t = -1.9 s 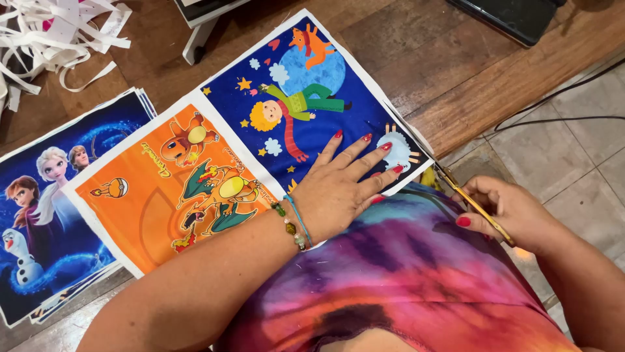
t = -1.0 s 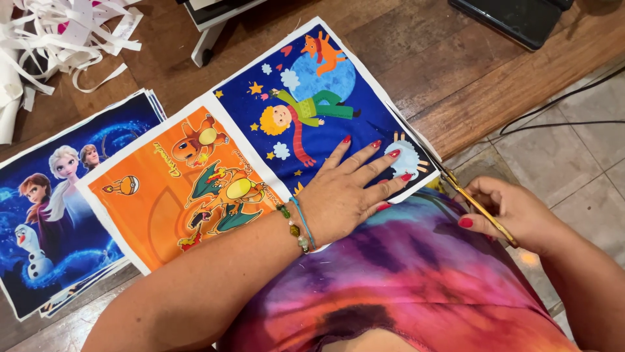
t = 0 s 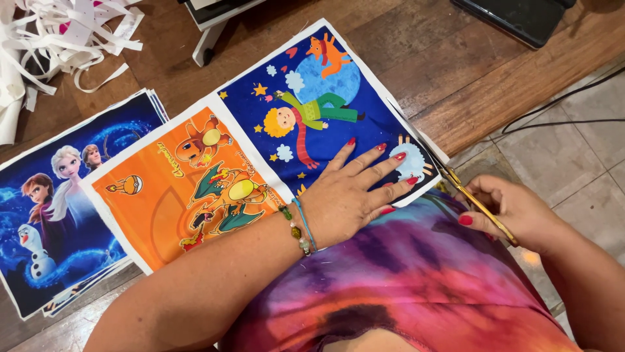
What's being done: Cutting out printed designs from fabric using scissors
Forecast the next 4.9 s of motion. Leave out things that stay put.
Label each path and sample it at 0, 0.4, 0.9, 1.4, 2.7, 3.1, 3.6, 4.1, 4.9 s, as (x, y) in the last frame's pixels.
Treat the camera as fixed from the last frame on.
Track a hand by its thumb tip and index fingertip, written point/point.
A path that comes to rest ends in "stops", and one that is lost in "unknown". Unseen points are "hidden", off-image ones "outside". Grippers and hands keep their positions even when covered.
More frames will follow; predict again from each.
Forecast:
orange and blue cartoon-printed fabric: (259, 164) (259, 165) (258, 165) (257, 162) (267, 169) (268, 171) (268, 170) (269, 173) (296, 180)
gold-handled scissors: (456, 184) (452, 184) (450, 184) (448, 183) (449, 182) (449, 181) (448, 182) (445, 180) (445, 172)
left hand: (391, 207)/(411, 186) (391, 208)/(411, 187) (389, 208)/(409, 189) (384, 206)/(409, 187) (396, 221)/(422, 203) (398, 224)/(425, 206) (398, 224)/(425, 205) (399, 230)/(426, 212) (339, 104)/(322, 62)
right hand: (462, 218)/(464, 203) (458, 221)/(456, 201) (456, 217)/(454, 203) (454, 220)/(452, 206) (454, 217)/(454, 201) (454, 215)/(455, 201) (454, 216)/(454, 205) (450, 213)/(454, 202) (450, 208)/(453, 196)

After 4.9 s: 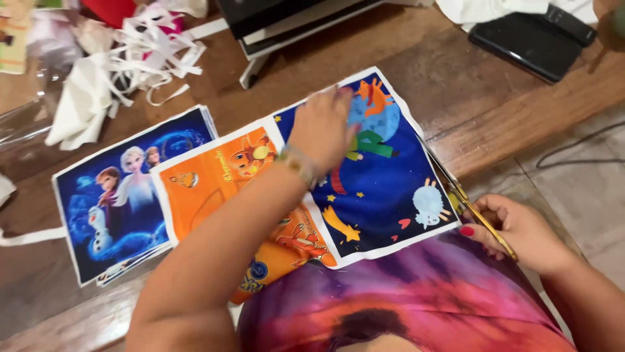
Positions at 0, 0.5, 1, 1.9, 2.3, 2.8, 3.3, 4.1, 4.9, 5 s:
orange and blue cartoon-printed fabric: (317, 191) (324, 180) (233, 217) (242, 202) (251, 205) stops
gold-handled scissors: (461, 196) (468, 171) (316, 121) (330, 116) (325, 124) (322, 123) (323, 122) (318, 125) (310, 127) (309, 127)
left hand: (361, 126)/(349, 89) (350, 89)/(358, 87) (200, 149)/(188, 143) (227, 148)/(222, 136) (240, 141)/(240, 128) (233, 139)/(234, 124) (233, 135)/(230, 124) (234, 136)/(231, 122) (241, 139)/(236, 124) (240, 137)/(238, 123)
right hand: (464, 231)/(468, 220) (476, 212)/(478, 189) (352, 150)/(338, 128) (364, 141)/(349, 127) (361, 157)/(343, 129) (357, 155)/(345, 131) (357, 156)/(342, 128) (352, 161)/(336, 131) (342, 165)/(326, 134) (341, 162)/(330, 135)

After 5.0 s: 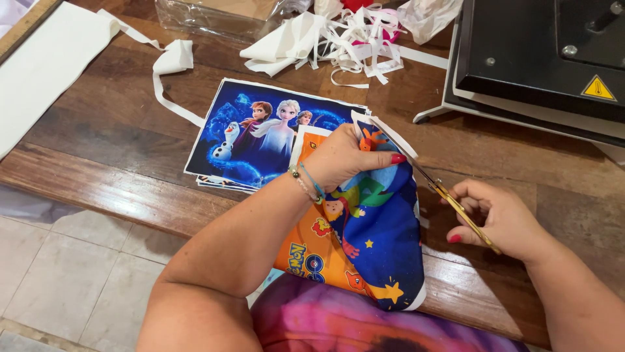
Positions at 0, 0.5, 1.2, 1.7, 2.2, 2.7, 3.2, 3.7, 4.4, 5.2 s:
gold-handled scissors: (439, 188) (436, 186) (441, 186) (443, 184) (445, 184) (440, 179) (439, 179) (440, 182) (437, 181) (458, 183)
left hand: (400, 160)/(405, 148) (403, 167)/(408, 153) (389, 142)/(396, 142) (386, 135)/(385, 142) (386, 126)/(385, 135) (394, 135)/(384, 147) (400, 149)/(387, 160) (401, 147)/(387, 161) (397, 137)/(405, 148) (393, 152)/(391, 165)
right hand: (446, 238)/(451, 207) (444, 238)/(446, 204) (448, 237)/(447, 200) (448, 234)/(448, 201) (450, 234)/(449, 199) (444, 232)/(443, 197) (443, 232)/(441, 196) (442, 230)/(441, 200) (438, 232)/(439, 199) (459, 229)/(465, 200)

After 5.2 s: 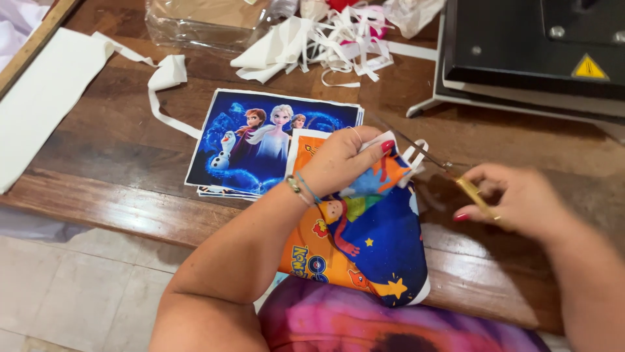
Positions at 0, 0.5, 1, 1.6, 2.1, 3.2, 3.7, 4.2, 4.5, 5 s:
orange and blue cartoon-printed fabric: (359, 220) (355, 228) (346, 210) (351, 212) (386, 247) (393, 185) (375, 173) (389, 185) (402, 183) (409, 178)
gold-handled scissors: (454, 173) (545, 185) (572, 204) outside stops
left hand: (386, 148)/(385, 160) (430, 164)/(406, 133) (338, 94)/(343, 88) (326, 132)/(311, 118) (440, 184)/(436, 177) (300, 89)/(300, 92) (278, 93)/(280, 86) (364, 120)/(373, 99) (306, 101)/(311, 102) (346, 129)/(345, 124)
right hand: (460, 219)/(465, 189) (541, 220)/(547, 194) unknown

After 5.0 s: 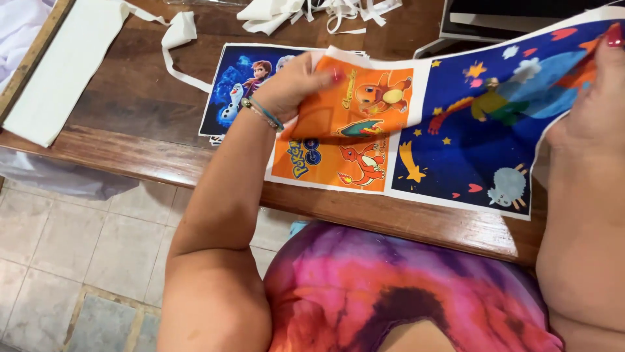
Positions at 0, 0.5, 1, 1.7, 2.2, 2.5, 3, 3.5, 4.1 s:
orange and blue cartoon-printed fabric: (405, 122) (407, 117) (408, 113) (424, 113) (426, 120) (423, 145) (434, 147) (414, 165) (409, 168)
left hand: (338, 70)/(339, 66) (338, 60)/(330, 51) (344, 28)/(372, 44) (406, 28)/(416, 42) (397, 57)/(406, 52) (429, 106)/(436, 72) (424, 99)/(423, 93) (435, 125)/(446, 101) (426, 104)/(435, 102)
right hand: (606, 36)/(589, 23) (615, 46)/(597, 24) (611, 40)/(591, 17) (600, 43)/(570, 11) (547, 65)/(528, 56) (534, 78)/(533, 72) (530, 95)/(529, 89) (469, 110)/(481, 113) (444, 123)/(453, 128)

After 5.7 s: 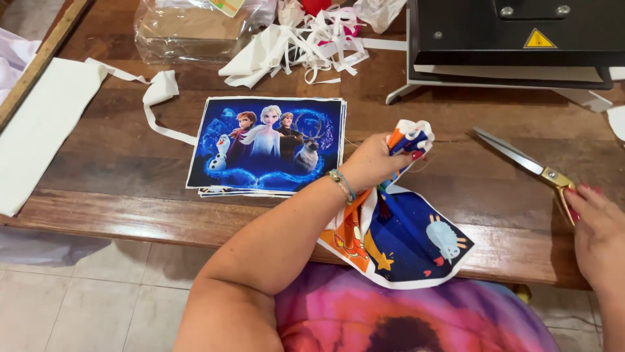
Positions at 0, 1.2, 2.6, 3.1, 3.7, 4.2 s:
orange and blue cartoon-printed fabric: (389, 215) (363, 195) (359, 182) (367, 200) (366, 200) (368, 192)
gold-handled scissors: (552, 175) (538, 219) (451, 140) (436, 141) (431, 144) (438, 140)
left hand: (418, 156)/(419, 154) (389, 128)/(384, 130) (363, 109)/(364, 111) (389, 135)/(386, 133) (388, 134)/(382, 138) (382, 123)/(383, 109)
right hand: (584, 214)/(569, 196) (579, 279)/(569, 240) (502, 195)/(466, 183) (458, 205)/(446, 171) (456, 208)/(447, 170) (463, 203)/(455, 165)

